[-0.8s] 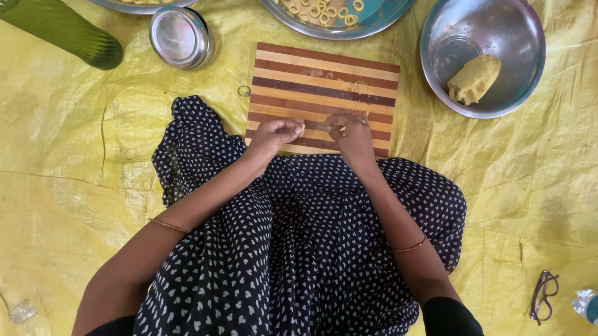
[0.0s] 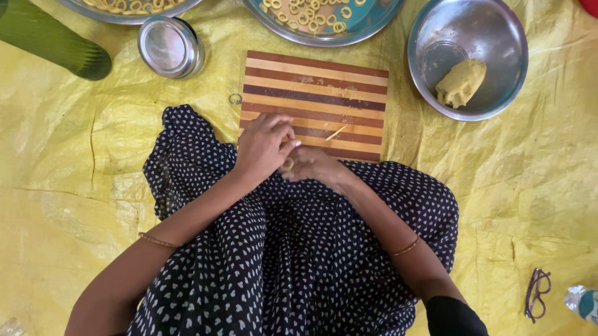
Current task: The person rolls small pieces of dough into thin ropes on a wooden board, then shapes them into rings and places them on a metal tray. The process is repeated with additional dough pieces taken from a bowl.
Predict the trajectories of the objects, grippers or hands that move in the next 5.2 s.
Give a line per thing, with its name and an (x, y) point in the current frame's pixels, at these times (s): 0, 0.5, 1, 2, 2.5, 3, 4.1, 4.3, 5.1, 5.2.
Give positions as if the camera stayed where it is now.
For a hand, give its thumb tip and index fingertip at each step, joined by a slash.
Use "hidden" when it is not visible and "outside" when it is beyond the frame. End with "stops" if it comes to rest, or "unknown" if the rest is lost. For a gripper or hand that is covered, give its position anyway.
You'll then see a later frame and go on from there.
large yellow dough lump: (462, 82) (462, 82) (462, 82) (457, 66) (455, 68) (451, 65) (441, 84) stops
small yellow dough piece: hidden hidden hidden hidden hidden (473, 73) (321, 132) (328, 136) (329, 126) (329, 125)
left hand: (298, 144)/(287, 140) (268, 124)/(263, 108) (269, 123)/(268, 111) (267, 122)/(268, 114) (267, 121)/(268, 114) (266, 122)/(267, 115) (255, 151)/(257, 121) (249, 147)/(247, 119) (256, 158)/(248, 127) (253, 166)/(247, 130)
right hand: (290, 176)/(283, 168) (345, 90)/(346, 74) (339, 131)/(336, 123) (461, 82)/(466, 81) (453, 92)/(471, 75) (468, 69)/(471, 65) (325, 144)/(320, 130) (325, 105)/(346, 83) (281, 138)/(290, 105) (299, 108)/(319, 75)

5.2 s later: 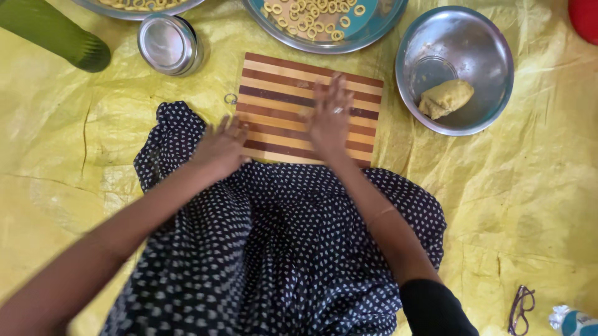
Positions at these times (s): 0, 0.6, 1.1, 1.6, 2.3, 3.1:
small yellow dough piece: (329, 124) (330, 115) (336, 124) (342, 133) (329, 91) (327, 88)
left hand: (251, 160)/(248, 124) (315, 129)/(328, 106) (381, 73)/(366, 33) (358, 148)/(334, 114) (373, 73)/(357, 38) (377, 63)/(361, 31)
right hand: (300, 105)/(321, 74) (402, 45)/(420, 39) (426, 42)/(431, 38) (427, 39)/(428, 37) (427, 40)/(425, 40) (419, 46)/(417, 44)

